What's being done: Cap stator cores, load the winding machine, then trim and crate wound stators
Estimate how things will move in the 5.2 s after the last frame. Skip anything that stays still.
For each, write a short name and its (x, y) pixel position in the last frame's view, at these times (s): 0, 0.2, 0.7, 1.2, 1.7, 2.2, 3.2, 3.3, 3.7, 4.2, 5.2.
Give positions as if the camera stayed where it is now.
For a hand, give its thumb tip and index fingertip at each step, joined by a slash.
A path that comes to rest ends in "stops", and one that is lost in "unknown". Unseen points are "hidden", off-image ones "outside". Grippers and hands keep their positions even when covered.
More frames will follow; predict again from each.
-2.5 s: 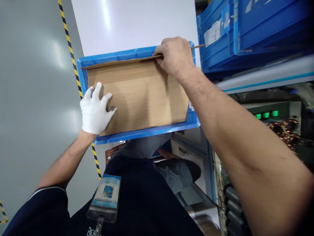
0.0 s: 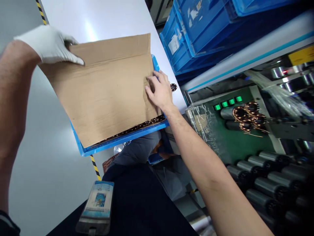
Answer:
brown cardboard sheet: (108, 90) (112, 92) (110, 94) (112, 95) (112, 96) (116, 100) (111, 107) (112, 107) (112, 106) (113, 99) (118, 102)
left hand: (79, 47)/(70, 39) (89, 72)/(82, 64) (83, 71)/(85, 65) (87, 72)/(87, 66) (93, 70)/(90, 67) (106, 68)/(105, 64) (115, 89)/(118, 81) (116, 93)/(115, 83) (117, 95)/(115, 84) (132, 114)/(129, 97) (139, 125)/(137, 109)
right hand: (145, 86)/(147, 78) (138, 96)/(140, 84) (138, 127)/(126, 109) (139, 119)/(129, 119) (139, 125)/(136, 128) (135, 120)/(133, 116) (134, 89)/(140, 77) (134, 89)/(140, 77) (133, 82)/(139, 70) (141, 103)/(142, 89) (117, 95)/(111, 87)

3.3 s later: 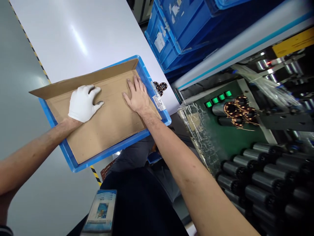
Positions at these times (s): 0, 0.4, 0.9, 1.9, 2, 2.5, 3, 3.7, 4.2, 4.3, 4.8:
brown cardboard sheet: (102, 115) (102, 114) (102, 106) (108, 108) (109, 108) (110, 102) (109, 104) (105, 106) (107, 105) (108, 105) (110, 113)
left hand: (104, 100)/(102, 89) (106, 102)/(103, 90) (124, 120)/(119, 102) (133, 130)/(129, 114) (132, 130)/(129, 113) (129, 128)/(124, 109) (97, 127)/(100, 119) (78, 112)/(85, 108) (71, 109)/(63, 95) (73, 110)/(64, 94) (79, 111)/(72, 98)
right hand: (123, 93)/(128, 80) (121, 86)/(126, 73) (132, 107)/(131, 92) (105, 101)/(98, 93) (90, 108)/(80, 101) (70, 121)/(59, 108) (84, 144)/(82, 141) (92, 154)/(83, 159) (79, 133)/(73, 132) (78, 127)/(72, 122) (94, 106)/(84, 97)

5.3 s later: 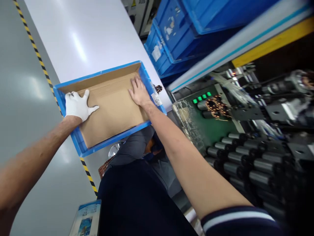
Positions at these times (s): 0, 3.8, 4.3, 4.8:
brown cardboard sheet: (110, 106) (153, 111) stops
right hand: (129, 90)/(133, 80) outside (239, 226)/(253, 226) outside

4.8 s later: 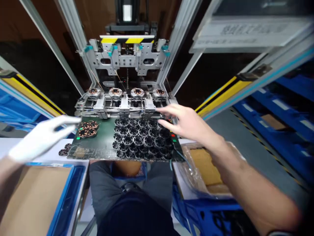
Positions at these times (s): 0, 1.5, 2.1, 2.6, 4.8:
copper-wound stator: (94, 91) (86, 77) (81, 142) hidden hidden
copper-wound stator: (115, 91) (110, 82) (88, 140) hidden hidden
copper-wound stator: (137, 91) (137, 91) (137, 91) (137, 91) (70, 153)
left hand: (75, 126)/(80, 121) (93, 89)/(84, 82) (84, 146)/(82, 142) (129, 96)/(130, 90) (77, 158)/(69, 160)
right hand: (159, 120)/(155, 111) (104, 93)/(110, 93) (90, 146)/(91, 139) (160, 92)/(162, 89) unknown

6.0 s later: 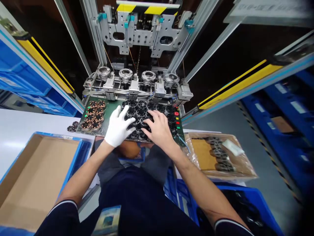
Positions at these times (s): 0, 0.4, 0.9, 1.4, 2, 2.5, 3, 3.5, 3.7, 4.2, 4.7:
black-capped steel stator core: hidden (118, 108) (111, 76) (105, 70) (109, 76) (115, 90) (125, 114) (120, 95) (109, 67) (103, 66) (105, 67)
black-capped steel stator core: hidden (152, 107) (136, 78) (141, 73) (137, 79) (135, 88) (149, 113) (141, 95) (136, 70) (129, 68) (127, 69)
left hand: (133, 127)/(132, 120) (126, 113)/(119, 101) (116, 83)/(112, 74) (111, 73)/(108, 64) (115, 82)/(109, 73) (120, 98)/(113, 82) (132, 129)/(127, 99) (124, 104)/(121, 85) (116, 77)/(113, 60) (104, 74)/(104, 63) (104, 74)/(105, 62)
right hand: (143, 127)/(143, 123) (147, 112)/(152, 104) (131, 85)/(134, 76) (134, 78)/(138, 68) (132, 85)/(135, 77) (127, 95)/(134, 81) (139, 134)/(148, 100) (137, 102)/(141, 88) (131, 78)/(136, 65) (126, 76)/(126, 67) (126, 76)/(125, 67)

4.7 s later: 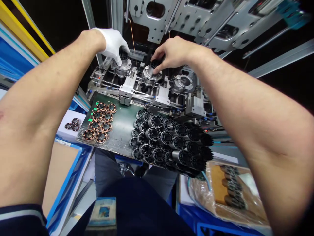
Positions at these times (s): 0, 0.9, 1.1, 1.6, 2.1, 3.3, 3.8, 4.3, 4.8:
black-capped steel stator core: hidden hidden hidden (190, 94) (176, 81) (242, 149) (283, 214) (254, 162) (202, 68)
black-capped steel stator core: hidden hidden hidden (258, 124) (214, 98) (292, 154) outside outside (242, 82)
left hand: (120, 67)/(125, 48) (165, 159)/(179, 150) (175, 162)/(182, 156) (195, 114)/(198, 82) (179, 93)/(180, 73) (258, 169)/(270, 117) outside/(291, 188) (260, 194)/(267, 138) (199, 82)/(206, 61)
right hand: (152, 76)/(152, 62) (213, 168)/(216, 159) (191, 168)/(193, 166) (231, 132)/(251, 113) (200, 105)/(216, 91) (300, 178)/(279, 128) unknown

